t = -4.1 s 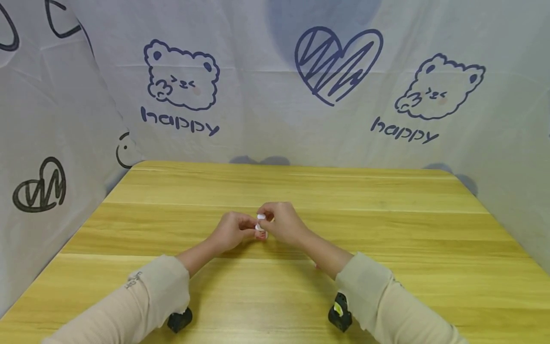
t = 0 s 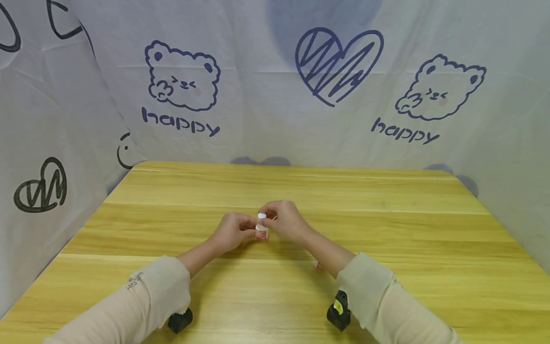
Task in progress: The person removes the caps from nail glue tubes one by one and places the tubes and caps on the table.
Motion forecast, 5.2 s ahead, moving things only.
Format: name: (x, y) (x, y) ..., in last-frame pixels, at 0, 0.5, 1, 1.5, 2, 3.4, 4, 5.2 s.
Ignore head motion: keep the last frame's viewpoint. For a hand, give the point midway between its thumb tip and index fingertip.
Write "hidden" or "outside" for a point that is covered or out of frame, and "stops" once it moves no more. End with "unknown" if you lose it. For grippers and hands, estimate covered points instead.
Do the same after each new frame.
white nail glue cap with brush: (261, 217) (262, 217) (261, 217) (261, 217) (261, 217) (266, 213) (269, 213) (276, 217)
right hand: (258, 217) (258, 217) (259, 218) (259, 217) (259, 218) (263, 214) (266, 212) (273, 217)

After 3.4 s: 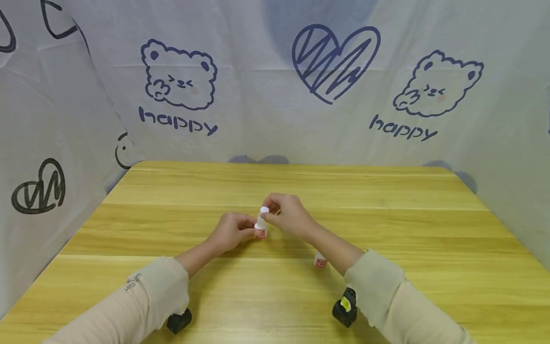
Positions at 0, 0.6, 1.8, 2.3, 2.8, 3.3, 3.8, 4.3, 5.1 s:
white nail glue cap with brush: (264, 211) (267, 211) (274, 216) (276, 220) (277, 222) (276, 222) (274, 222) (275, 224) (279, 226)
right hand: (261, 212) (264, 210) (271, 216) (270, 220) (272, 221) (272, 222) (271, 223) (273, 224) (277, 227)

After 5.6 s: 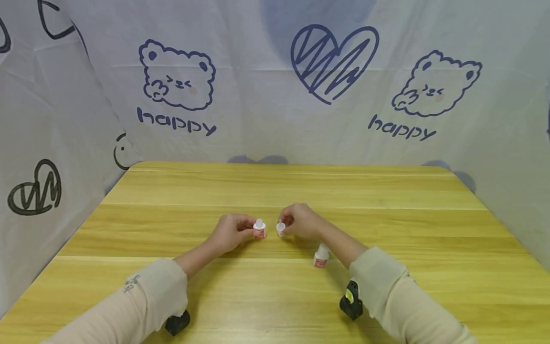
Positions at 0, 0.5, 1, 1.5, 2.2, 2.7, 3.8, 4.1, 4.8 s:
left hand: (259, 226) (258, 227) (257, 228) (262, 229) (258, 206) (271, 216) (299, 249) (304, 250) (316, 254)
right hand: (280, 229) (281, 228) (288, 224) (298, 223) (315, 219) (315, 222) (318, 243) stops

